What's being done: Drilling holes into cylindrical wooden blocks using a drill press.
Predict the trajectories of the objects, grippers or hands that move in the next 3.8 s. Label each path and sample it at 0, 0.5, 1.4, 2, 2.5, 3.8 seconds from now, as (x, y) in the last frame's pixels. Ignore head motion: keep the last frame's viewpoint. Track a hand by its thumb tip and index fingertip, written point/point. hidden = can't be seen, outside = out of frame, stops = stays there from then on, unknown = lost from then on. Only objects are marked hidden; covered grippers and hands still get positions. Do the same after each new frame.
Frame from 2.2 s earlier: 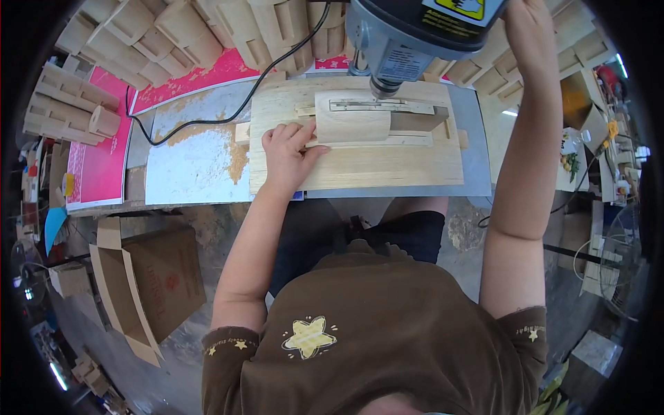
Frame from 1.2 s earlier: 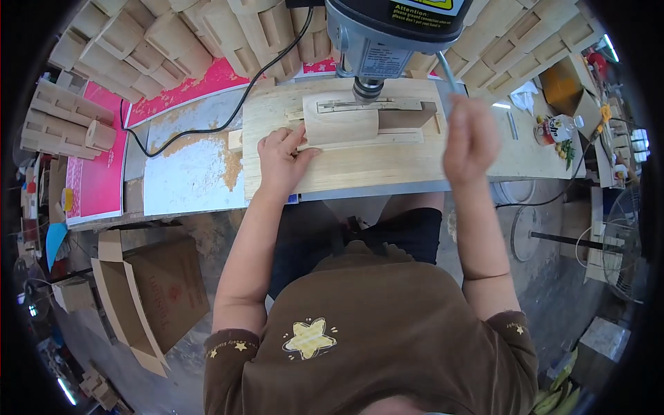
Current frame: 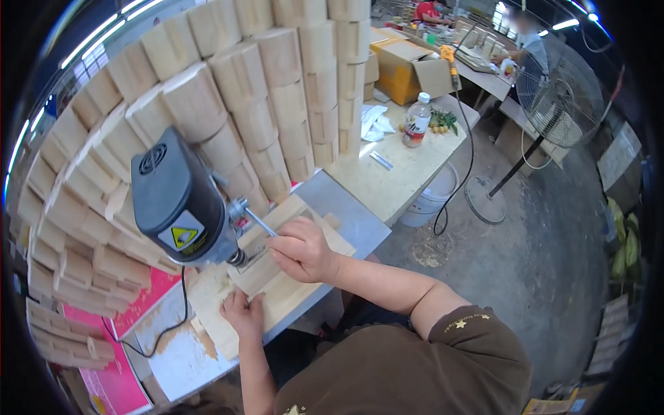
cylindrical wooden block: (256, 273) (252, 268) (237, 326) (173, 354) (179, 357) (81, 337)
wooden jig with metal guide: (282, 249) (285, 237) (288, 293) (291, 285) (296, 274) (304, 273)
drill press feed lever with red knob: (260, 223) (223, 176) hidden hidden hidden hidden
left hand: (261, 297)/(248, 287) (260, 290)/(245, 282) (219, 329)/(229, 336) (194, 358)/(176, 358) (199, 360)/(177, 366) (89, 256)/(70, 271)
right hand: (271, 254)/(272, 245) (216, 161)/(218, 152) (308, 272)/(298, 256) (316, 260)/(308, 246) (321, 254)/(312, 241) (335, 261)/(326, 243)

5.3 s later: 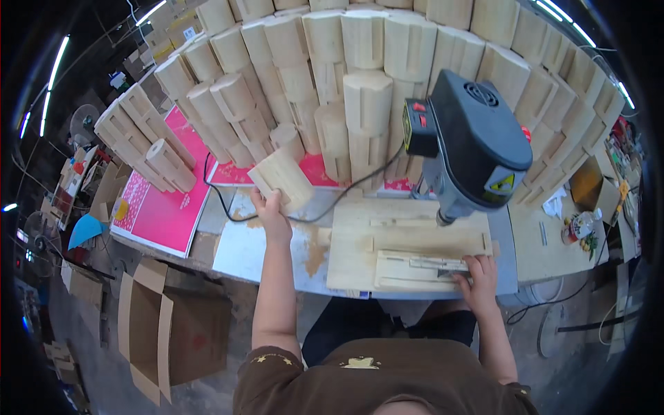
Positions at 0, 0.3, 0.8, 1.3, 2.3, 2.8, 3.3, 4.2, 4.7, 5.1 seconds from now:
cylindrical wooden block: (281, 181) (345, 254) (392, 270) (420, 264) (417, 233) (414, 234) (413, 234) (433, 234) stops
wooden jig with metal guide: (427, 271) (424, 267) (440, 267) (454, 263) (459, 236) (456, 237) (454, 237) (468, 235) (473, 237) (464, 234)
drill press feed lever with red knob: (525, 136) hidden hidden hidden hidden (501, 209) (518, 197) (490, 214) hidden hidden
left hand: (270, 190)/(260, 180) (331, 252)/(330, 230) (385, 261)/(383, 247) (408, 290)/(393, 261) (392, 259)/(392, 234) (389, 260)/(389, 235) (388, 260)/(387, 236) (407, 258)/(406, 238) (411, 259)/(408, 236) (414, 256)/(407, 239)
right hand: (457, 277)/(465, 258) (455, 267)/(462, 250) (458, 265)/(462, 248) (456, 266)/(467, 247) (523, 124)/(518, 108) (499, 234)/(494, 222) (528, 196)/(520, 194) (479, 235)/(477, 228) (526, 119)/(516, 121) (473, 221)/(472, 215)

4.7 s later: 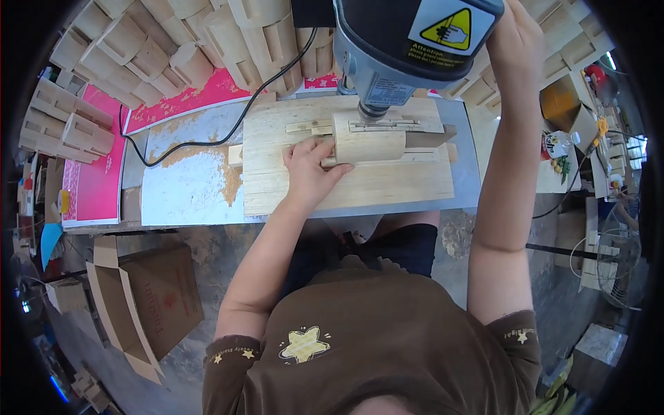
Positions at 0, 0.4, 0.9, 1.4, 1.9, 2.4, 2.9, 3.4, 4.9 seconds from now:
cylindrical wooden block: (369, 139) (365, 138) (303, 189) (289, 200) (351, 171) (346, 136) (349, 136) (344, 138) (369, 139)
wooden jig with metal guide: (421, 141) (409, 138) (375, 180) (369, 186) (397, 173) (390, 137) (403, 138) (398, 139) (413, 141)
drill press feed lever with red knob: hidden hidden hidden hidden hidden hidden hidden (449, 102) (440, 112)
left hand: (345, 171)/(338, 143) (347, 168)/(336, 147) (282, 224)/(271, 207) (259, 194)/(261, 202) (319, 184)/(307, 173) (325, 171)/(308, 139) (324, 172)/(315, 143) (320, 174)/(310, 144) (343, 171)/(335, 143)
right hand: outside (419, 121)/(418, 113) (399, 177)/(405, 158) (408, 180)/(413, 164) (403, 175)/(406, 156) (394, 142)/(396, 113) outside (453, 137)/(444, 125) (431, 143)/(424, 133)

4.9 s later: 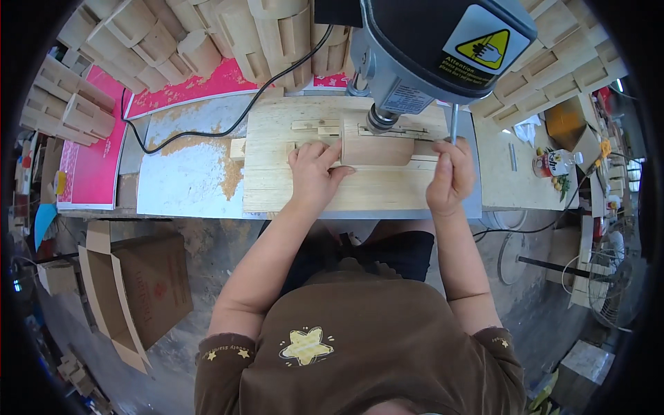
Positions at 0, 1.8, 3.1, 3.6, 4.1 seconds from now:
cylindrical wooden block: (378, 142) (308, 194) (352, 139) stops
wooden jig with metal guide: (422, 148) (380, 193) (404, 145) stops
drill press feed lever with red knob: (454, 123) hidden hidden (501, 106) (456, 117)
left hand: (348, 173)/(343, 144) (286, 182)/(279, 197) (326, 172)/(318, 142) stops
right hand: (443, 154)/(437, 143) (417, 193)/(427, 172) (451, 104)/(474, 75) (520, 92)/(506, 88) (444, 148)/(444, 133)

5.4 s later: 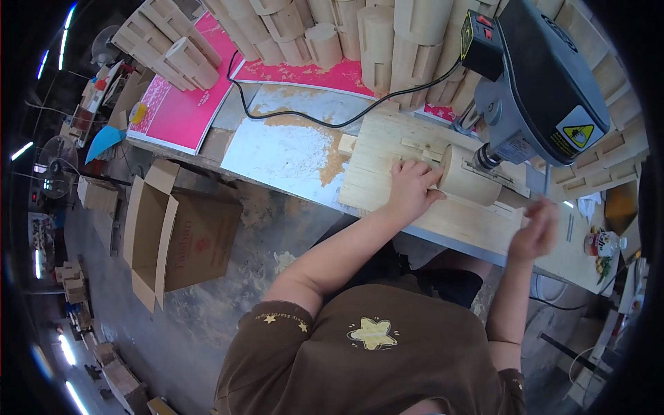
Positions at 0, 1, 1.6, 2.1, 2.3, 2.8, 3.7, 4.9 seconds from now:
cylindrical wooden block: (470, 176) (382, 168) (252, 143) (185, 77) (164, 47) (172, 38) (165, 42) (165, 42)
wooden jig with metal guide: (508, 197) (463, 212) (453, 217) (459, 225) (463, 233) (465, 235) hidden (456, 199)
left hand: (442, 198)/(443, 171) (360, 178)/(353, 159) (260, 158)/(231, 145) (193, 82)/(174, 83) (174, 48)/(155, 55) (179, 36)/(161, 48) (181, 91)/(146, 51) unknown
right hand: (547, 207)/(543, 194) (504, 227)/(510, 212) (496, 237)/(502, 220) (496, 248)/(504, 229) (497, 255)/(507, 239) (498, 261)/(508, 246) (493, 239)/(505, 224) (489, 230)/(501, 208)

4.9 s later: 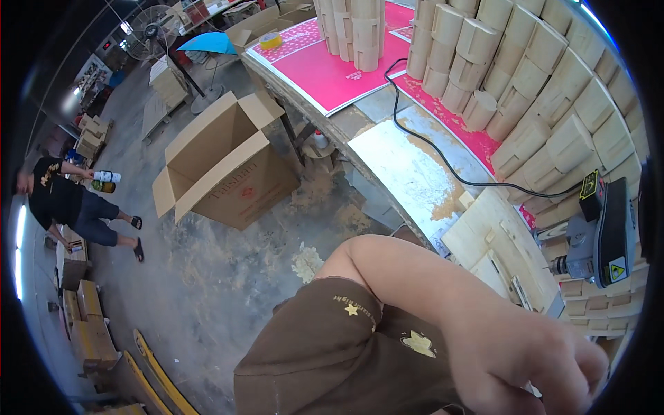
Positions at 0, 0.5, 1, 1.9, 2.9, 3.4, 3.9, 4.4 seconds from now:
wooden jig with metal guide: (508, 285) (501, 297) (495, 297) (504, 296) stops
right hand: (517, 320)/(535, 307) (518, 322)/(535, 311) (512, 327)/(529, 315) (504, 320)/(521, 313) (503, 312)/(522, 306) stops

